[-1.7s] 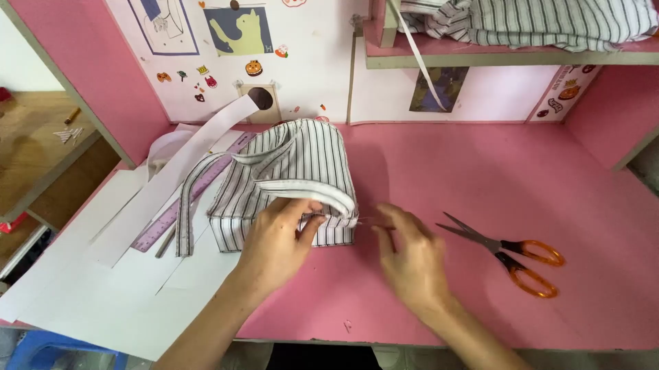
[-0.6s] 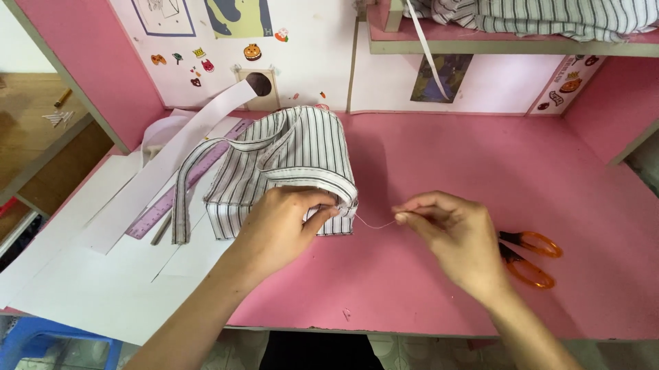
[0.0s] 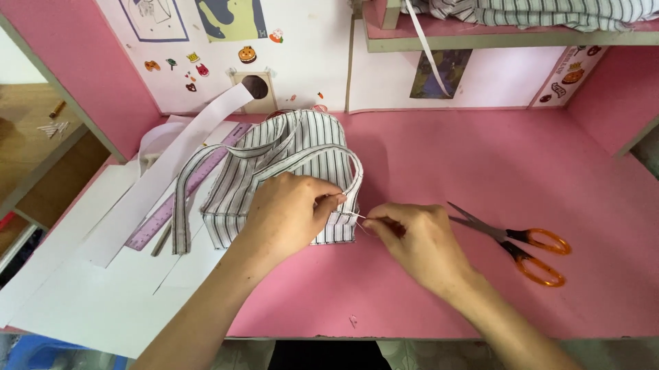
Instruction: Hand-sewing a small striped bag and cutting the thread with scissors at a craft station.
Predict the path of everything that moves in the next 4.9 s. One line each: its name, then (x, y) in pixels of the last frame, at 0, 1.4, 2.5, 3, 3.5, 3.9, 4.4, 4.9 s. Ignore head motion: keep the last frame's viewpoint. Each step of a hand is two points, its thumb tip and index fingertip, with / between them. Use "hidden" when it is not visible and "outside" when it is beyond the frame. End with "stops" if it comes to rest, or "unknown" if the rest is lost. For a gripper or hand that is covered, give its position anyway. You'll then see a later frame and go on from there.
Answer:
sewing needle with thread: (359, 216) (355, 217) (347, 222) (334, 215) (335, 215) (330, 215) (335, 217) (328, 212)
left hand: (334, 202)/(340, 200) (327, 207)/(336, 202) (328, 206)/(337, 203) (320, 215)/(329, 209) (315, 213)/(320, 212) (314, 219)/(321, 207) (314, 213)/(317, 214) (309, 221)/(316, 211)
right hand: (373, 220)/(364, 218) (370, 220)/(358, 218) (349, 226)/(354, 223) (342, 215)/(352, 223) (352, 214)/(351, 226) (349, 215)/(356, 216) (362, 206)/(362, 217) (351, 222)/(349, 220)

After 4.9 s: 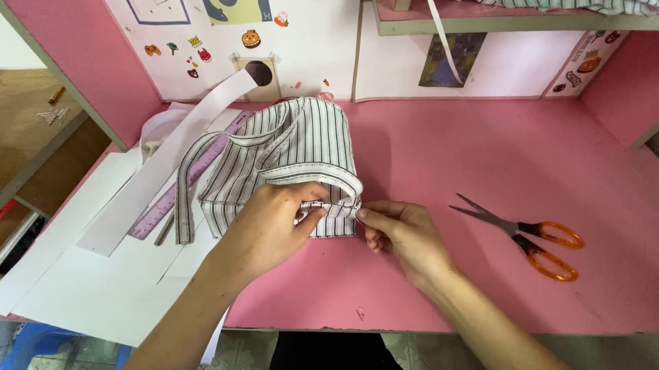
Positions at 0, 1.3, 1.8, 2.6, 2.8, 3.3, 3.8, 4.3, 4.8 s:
sewing needle with thread: (336, 203) (331, 205) (336, 211) (339, 218) (338, 218) (337, 211) (345, 207) stops
left hand: (316, 212)/(323, 202) (316, 198)/(314, 209) (328, 208)/(331, 211) (336, 235)/(334, 220) (340, 238)/(335, 224) (330, 220)/(331, 214) (328, 209)/(328, 204) (324, 205)/(325, 203) (327, 214)/(324, 211)
right hand: (359, 214)/(357, 212) (363, 216)/(353, 218) (344, 222)/(336, 212) (344, 217)/(340, 218) (341, 217)/(341, 216) (339, 214)/(341, 209) (360, 220)/(354, 217) (356, 219)/(345, 210) (363, 210)/(358, 212)

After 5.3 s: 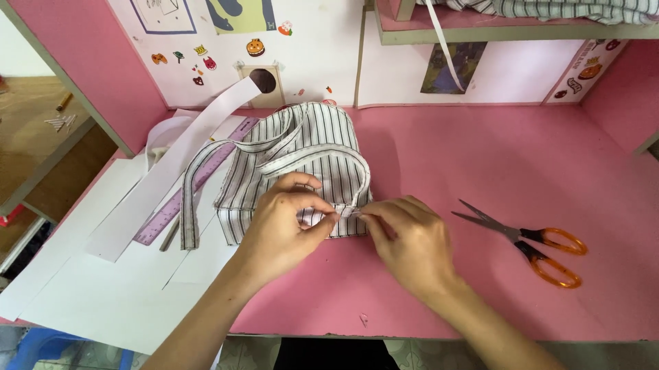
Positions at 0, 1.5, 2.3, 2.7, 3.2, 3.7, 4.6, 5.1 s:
small striped fabric bag: (295, 170) (314, 172) (322, 174) (320, 173) (319, 174) (315, 175) stops
sewing needle with thread: (356, 213) (426, 186) (417, 202) (415, 210) (392, 217) (381, 222) (379, 221) (368, 218)
left hand: (329, 219)/(331, 211) (350, 194)/(357, 204) (368, 204)/(362, 220) (367, 206)/(369, 217) (371, 204)/(373, 210) (366, 205)/(370, 209) (365, 206)/(369, 210) (351, 216)/(356, 207)
right hand: (368, 212)/(364, 214) (420, 202)/(423, 206) (416, 210)/(422, 215) (424, 223)/(415, 210) (392, 225)/(397, 215) (392, 222)/(388, 220) (387, 219)/(386, 222) (386, 220)/(384, 220)

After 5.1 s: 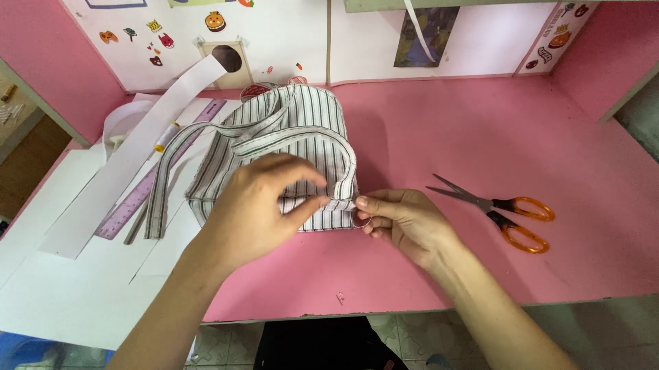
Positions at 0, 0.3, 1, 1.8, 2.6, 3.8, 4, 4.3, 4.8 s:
sewing needle with thread: (341, 199) (339, 197) (334, 196) (329, 192) hidden (321, 197) (317, 197) (317, 193) (308, 193)
left hand: (319, 198)/(324, 187) (320, 194)/(320, 198) (315, 192)/(315, 199) (295, 187)/(299, 197) (298, 194)/(308, 206) (301, 195)/(291, 206) (300, 193)/(303, 203) (298, 197)/(308, 205) (294, 191)/(297, 199)
right hand: (359, 200)/(358, 200) (361, 199)/(358, 200) (347, 188)/(351, 200) (342, 195)/(336, 191) (346, 192)/(334, 193) (345, 185)/(339, 181) (359, 188)/(348, 180) (361, 205)/(348, 176) (347, 193)/(331, 176)

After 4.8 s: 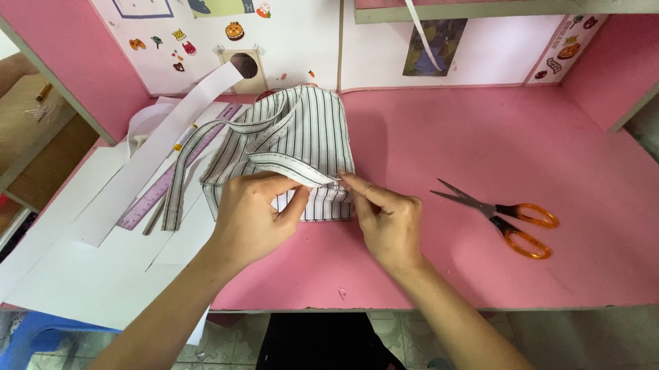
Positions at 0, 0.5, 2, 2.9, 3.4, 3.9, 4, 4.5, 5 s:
small striped fabric bag: (286, 154) (284, 156) (290, 154) (291, 152) (296, 153) (296, 150) (295, 149) (299, 148) (316, 146)
sewing needle with thread: (316, 188) (339, 193) (351, 197) (364, 197) (363, 228) (348, 257) (349, 254) (355, 237) (362, 217)
left hand: (304, 186)/(307, 193) (320, 191)/(325, 185) (341, 198)/(340, 196) (316, 192)/(323, 186) (327, 176)/(319, 172) (343, 191)/(350, 180) (371, 185)/(346, 179) (356, 186)/(355, 181) (365, 190)/(360, 198)
right hand: (353, 190)/(338, 173) (348, 200)/(364, 152) (356, 205)/(374, 164) (371, 199)/(371, 189) (372, 234)/(376, 226) (371, 243)/(359, 240) (384, 233)/(369, 214) (377, 175)/(357, 163) (382, 132)/(416, 149)

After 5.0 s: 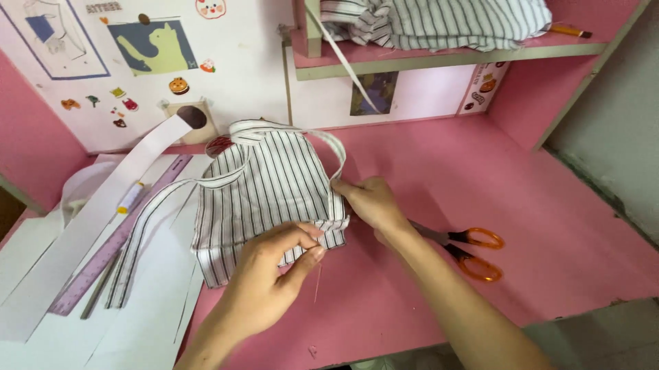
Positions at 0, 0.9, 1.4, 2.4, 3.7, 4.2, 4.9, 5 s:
small striped fabric bag: (268, 203) (271, 208) (270, 210) (270, 210) (265, 209) (264, 202) (267, 156) (272, 171)
orange-handled scissors: (447, 239) (454, 231) (414, 238) (399, 243) (444, 228) stops
left hand: (318, 251)/(314, 260) (327, 278)/(338, 270) (317, 239)/(301, 245) (298, 230)/(293, 247) (257, 204)/(235, 155) (224, 61)/(245, 30) (217, 86)/(258, 85) (251, 241)/(290, 192)
right hand: (332, 183)/(365, 198) (494, 252)/(473, 255) (442, 246)/(424, 220) (424, 244)/(410, 231) (325, 273)/(328, 261) (335, 150)/(341, 144) (324, 149)/(334, 144) (333, 178)/(339, 160)

